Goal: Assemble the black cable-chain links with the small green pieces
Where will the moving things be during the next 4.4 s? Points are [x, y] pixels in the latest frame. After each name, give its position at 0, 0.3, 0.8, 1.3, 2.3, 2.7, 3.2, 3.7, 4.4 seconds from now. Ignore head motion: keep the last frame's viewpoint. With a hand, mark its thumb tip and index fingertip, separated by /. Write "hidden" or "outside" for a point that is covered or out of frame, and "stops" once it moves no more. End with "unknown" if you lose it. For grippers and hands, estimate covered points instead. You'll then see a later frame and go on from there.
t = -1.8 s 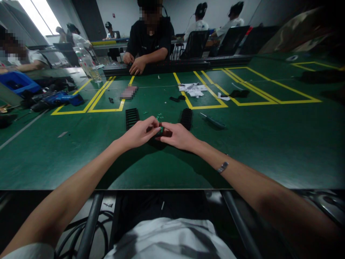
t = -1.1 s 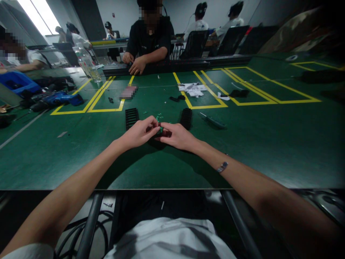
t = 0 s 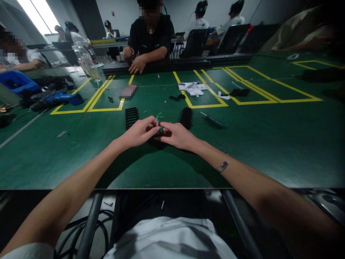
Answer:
right hand: [158, 139]/[160, 135] [159, 139]/[160, 135] [159, 139]/[160, 135] [159, 139]/[160, 135] [160, 135]/[157, 129] [161, 135]/[156, 126] [161, 135]/[156, 126] [161, 136]/[157, 130] [161, 136]/[158, 131]

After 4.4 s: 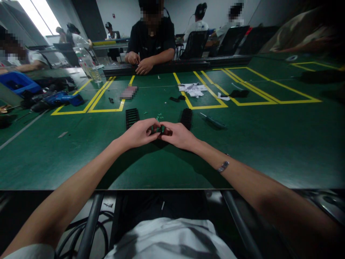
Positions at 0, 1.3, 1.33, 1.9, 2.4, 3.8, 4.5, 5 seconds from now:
left hand: [158, 134]/[161, 129] [162, 132]/[162, 132] [162, 132]/[162, 132] [159, 129]/[161, 124] stops
right hand: [161, 137]/[159, 132] [160, 135]/[164, 129] [160, 135]/[164, 129] [162, 130]/[162, 126] [163, 128]/[161, 123] [161, 127]/[161, 122] [161, 127]/[162, 123] [161, 127]/[162, 124]

